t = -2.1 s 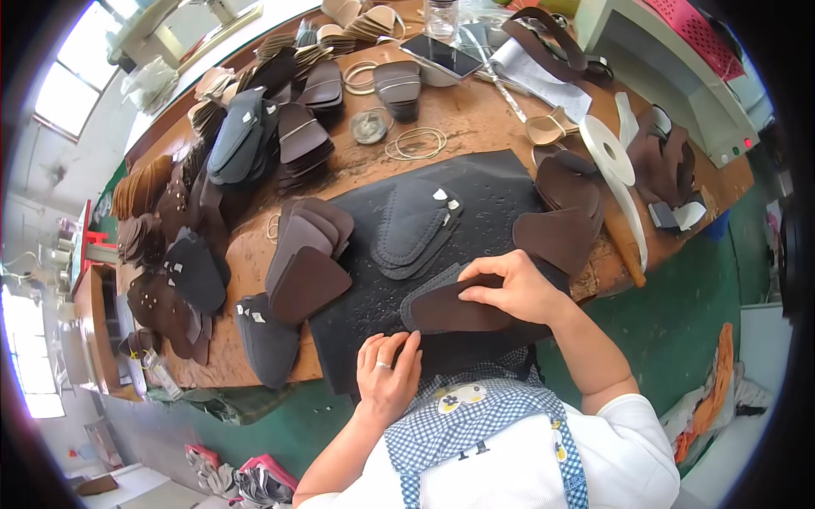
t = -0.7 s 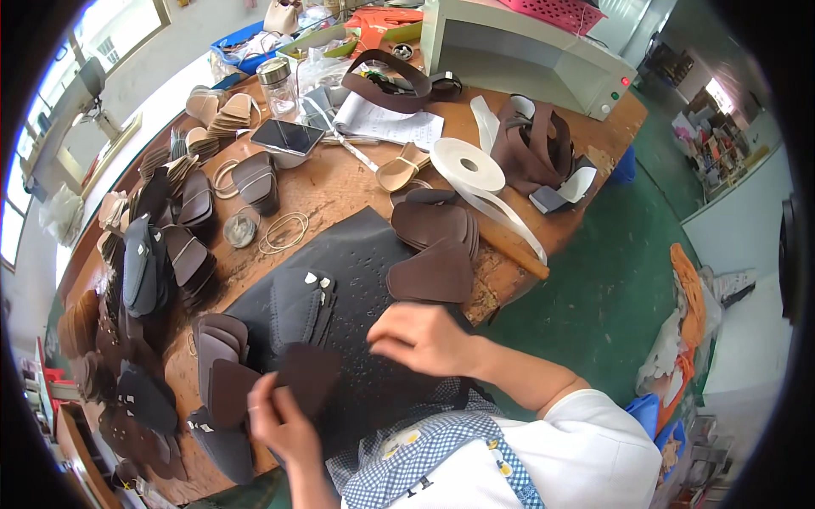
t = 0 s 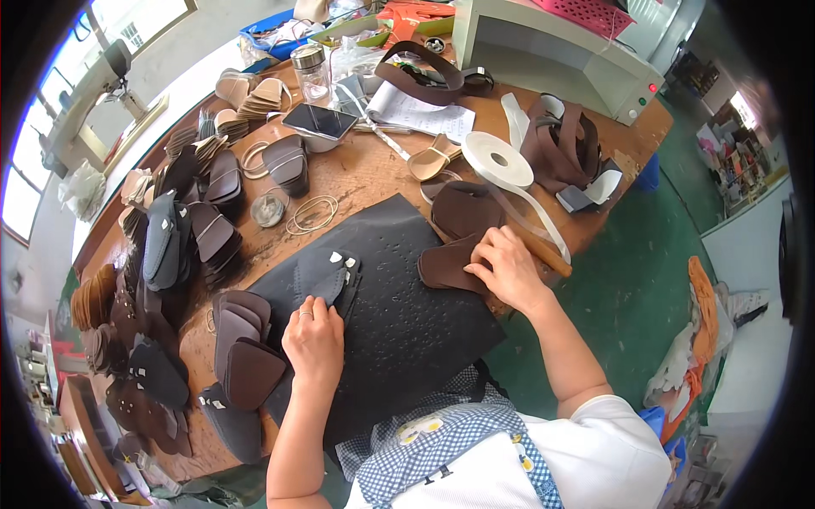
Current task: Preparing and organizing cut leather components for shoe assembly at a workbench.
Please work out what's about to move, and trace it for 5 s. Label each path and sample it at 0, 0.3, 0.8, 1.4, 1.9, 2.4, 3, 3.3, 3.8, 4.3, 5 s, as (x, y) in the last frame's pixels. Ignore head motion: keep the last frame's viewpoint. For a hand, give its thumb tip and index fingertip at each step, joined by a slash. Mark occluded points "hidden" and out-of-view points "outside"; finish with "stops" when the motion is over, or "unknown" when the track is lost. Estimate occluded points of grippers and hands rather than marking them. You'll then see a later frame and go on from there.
brown leather piece: hidden hidden hidden hidden (436, 266) (333, 358) (337, 374) (347, 368) (368, 358) (240, 356) (240, 356)
brown leather piece: (455, 266) (453, 267) (454, 268) (420, 284) (395, 290) (395, 290) (395, 290) (395, 290) (395, 290) (414, 286) (405, 324)
gray stitched leather piece: (318, 280) (298, 305) (375, 365) (370, 367) (356, 367) (321, 381) (321, 381) (319, 370) hidden hidden hidden
gray stitched leather piece: hidden (326, 295) (326, 295) (326, 295) (326, 295) (326, 295) (326, 295) (326, 295) (326, 295) (334, 288) (381, 360)
left hand: (326, 309)/(318, 303) (301, 350)/(299, 334) (362, 399)/(366, 383) (363, 399)/(366, 383) (349, 402)/(352, 382) (359, 417)/(355, 401) (362, 420)/(359, 401) (361, 421)/(359, 402) (404, 397)/(366, 346) (323, 329)/(304, 303) (372, 393)/(372, 375)
right hand: (473, 268)/(479, 250) (471, 268)/(473, 246) (476, 266)/(479, 249) (441, 262)/(446, 255) (439, 290)/(445, 279) (395, 313)/(386, 304) (373, 350)/(370, 334) (388, 338)/(386, 323) (385, 340)/(381, 326) (439, 286)/(440, 264) (424, 313)/(420, 292)

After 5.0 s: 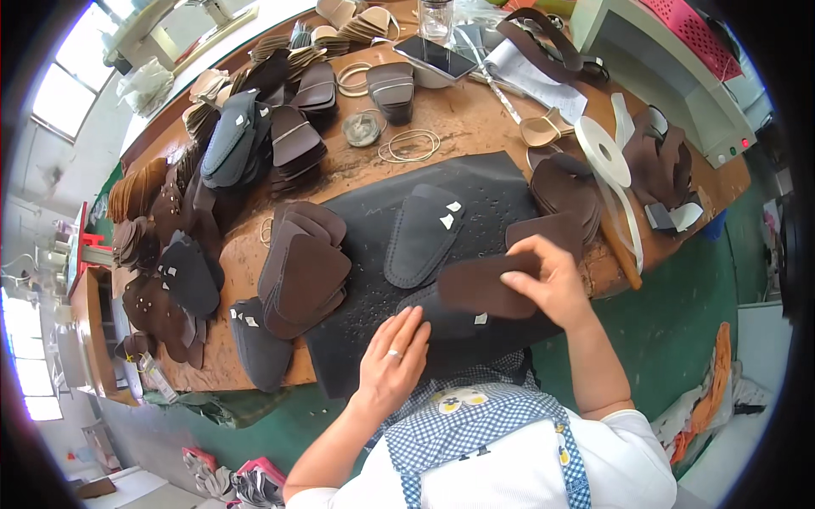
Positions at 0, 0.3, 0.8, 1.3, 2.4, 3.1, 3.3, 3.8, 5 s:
brown leather piece: (489, 285) (450, 311) (449, 309) (450, 308) (457, 344) (455, 309) (544, 257) (514, 283) (452, 317)
gray stitched leather piece: (443, 316) (422, 302) (426, 300) (431, 297) (441, 331) (351, 280) (396, 343) (459, 316) (426, 308)
left hand: (421, 348)/(429, 329) (406, 360)/(410, 340) (406, 357)/(410, 341) (405, 352)/(412, 337) (439, 313)/(447, 303) (300, 281)/(308, 281) (376, 297)/(382, 282) (439, 337)/(438, 317) (406, 368)/(411, 351)
right hand: (504, 280)/(506, 257) (456, 295)/(462, 282) (463, 296)/(467, 280) (479, 294)/(485, 275) (456, 333)/(458, 328) (497, 328)/(494, 331) (580, 261)/(583, 243) (539, 277)/(546, 257) (468, 308)/(475, 296)

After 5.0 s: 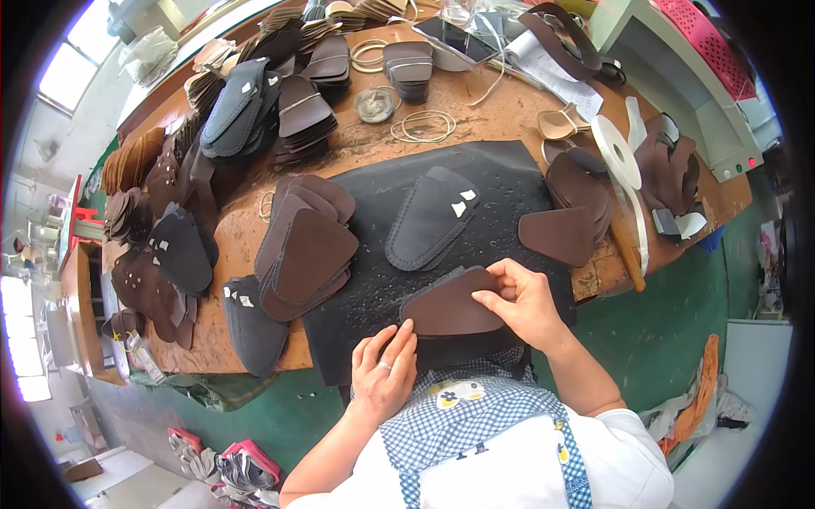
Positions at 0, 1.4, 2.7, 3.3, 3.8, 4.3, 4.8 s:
brown leather piece: (455, 304) (310, 266) (320, 265) stops
brown leather piece: (558, 235) (564, 231) (557, 236) (558, 233) (617, 219) (469, 300) (455, 302)
gray stitched leather piece: (430, 294) (284, 261) hidden hidden hidden hidden hidden
gray stitched leather piece: (430, 218) (430, 218) (430, 218) (428, 200) (420, 228) (435, 289) (430, 289)
left hand: (405, 355)/(412, 338) (281, 270)/(269, 239) (450, 352)/(461, 328) (417, 236)/(410, 228) (400, 269)/(409, 252) (408, 349)/(416, 331) (406, 354)/(418, 330)
right hand: (473, 296)/(481, 284) (566, 231)/(575, 220) (561, 238)/(571, 212) (565, 239)/(573, 229) (612, 225)/(618, 210) (474, 292)/(480, 279) (464, 293)/(469, 283)

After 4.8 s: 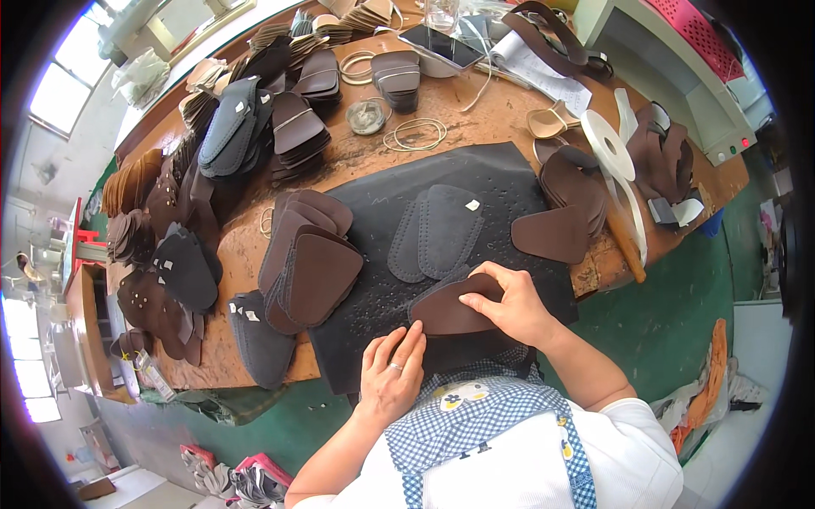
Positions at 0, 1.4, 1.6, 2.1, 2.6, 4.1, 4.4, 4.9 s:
brown leather piece: (456, 307) (316, 271) (316, 271) (316, 271) (316, 271) (316, 271) hidden hidden
brown leather piece: (551, 234) (541, 234) (542, 234) (531, 260) (456, 312) (464, 314) (313, 283) (289, 291)
brown leather piece: hidden hidden hidden (554, 234) (554, 234) (554, 234) (539, 232) (553, 250)
gray stitched leather piece: (448, 229) (449, 222) (447, 223) (457, 302) (428, 301) hidden hidden hidden
gray stitched leather piece: (406, 244) (406, 244) (406, 244) (406, 244) (406, 244) (406, 244) (406, 244) (449, 263)
left hand: (412, 361)/(421, 336) (445, 271)/(441, 244) (437, 267)/(436, 251) (419, 345)/(437, 322) (407, 359)/(419, 336) (449, 327)/(442, 280) (295, 280)/(280, 258) (419, 310)/(431, 286)
right hand: (464, 297)/(468, 287) (550, 244)/(552, 213) (550, 246)/(555, 218) (535, 278)/(534, 267) (466, 299)/(468, 287) (470, 301)/(475, 285) (540, 241)/(546, 219) (561, 245)/(568, 240)

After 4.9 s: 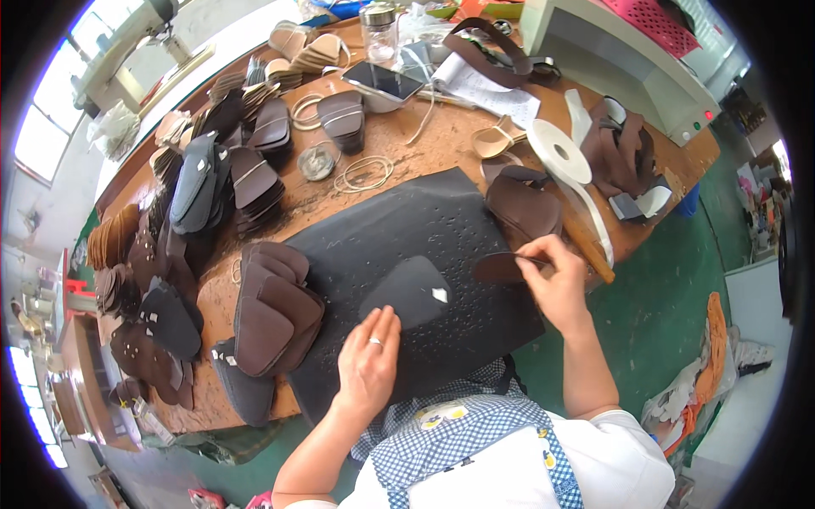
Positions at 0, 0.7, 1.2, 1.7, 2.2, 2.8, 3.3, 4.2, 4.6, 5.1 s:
brown leather piece: (508, 267) (421, 333) (420, 333) (423, 330) (435, 330) hidden hidden hidden hidden hidden
gray stitched leather piece: (406, 294) (394, 327) (396, 326) (402, 319) hidden hidden hidden hidden hidden hidden
stack of paired brown and gray leather pieces: (276, 307) (276, 307) (276, 307) (276, 307) (276, 307) (277, 306) (280, 302) (363, 301) (379, 333) (370, 334)
left hand: (386, 341)/(393, 318) (385, 381)/(391, 360) (387, 381)/(391, 360) (383, 381)/(388, 362) (437, 371)/(417, 319) (267, 316)/(227, 284) (296, 324)/(231, 277) (386, 336)/(301, 268) (387, 364)/(325, 299) (374, 357)/(327, 299)
right hand: (518, 260)/(525, 254) (425, 313)/(426, 306) (423, 315)/(424, 308) (455, 305)/(457, 293) (443, 316)/(440, 288) (291, 293)/(282, 263) (263, 298)/(258, 261) (380, 332)/(357, 268) (398, 354)/(365, 295) (389, 354)/(362, 294)

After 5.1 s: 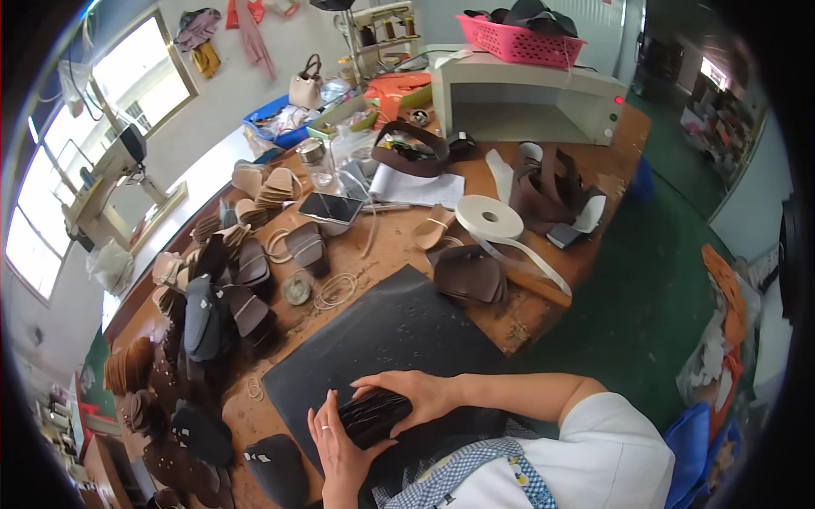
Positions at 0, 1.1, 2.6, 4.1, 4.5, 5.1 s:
stack of paired brown and gray leather pieces: (373, 416) (369, 386) (385, 384) (388, 368) (398, 358) (376, 416)
pale rubber band: hidden hidden hidden (325, 345) (361, 393) (383, 409)
left hand: (383, 435)/(330, 395) (360, 391)/(335, 379) (399, 387)/(351, 360) (334, 344)/(328, 322) (322, 424)/(310, 415) (365, 449)/(347, 404)
right hand: (392, 427)/(357, 386) (385, 392)/(379, 367) (400, 407)/(376, 368) (389, 386)/(373, 355) (399, 377)/(387, 364) (388, 420)/(361, 401)

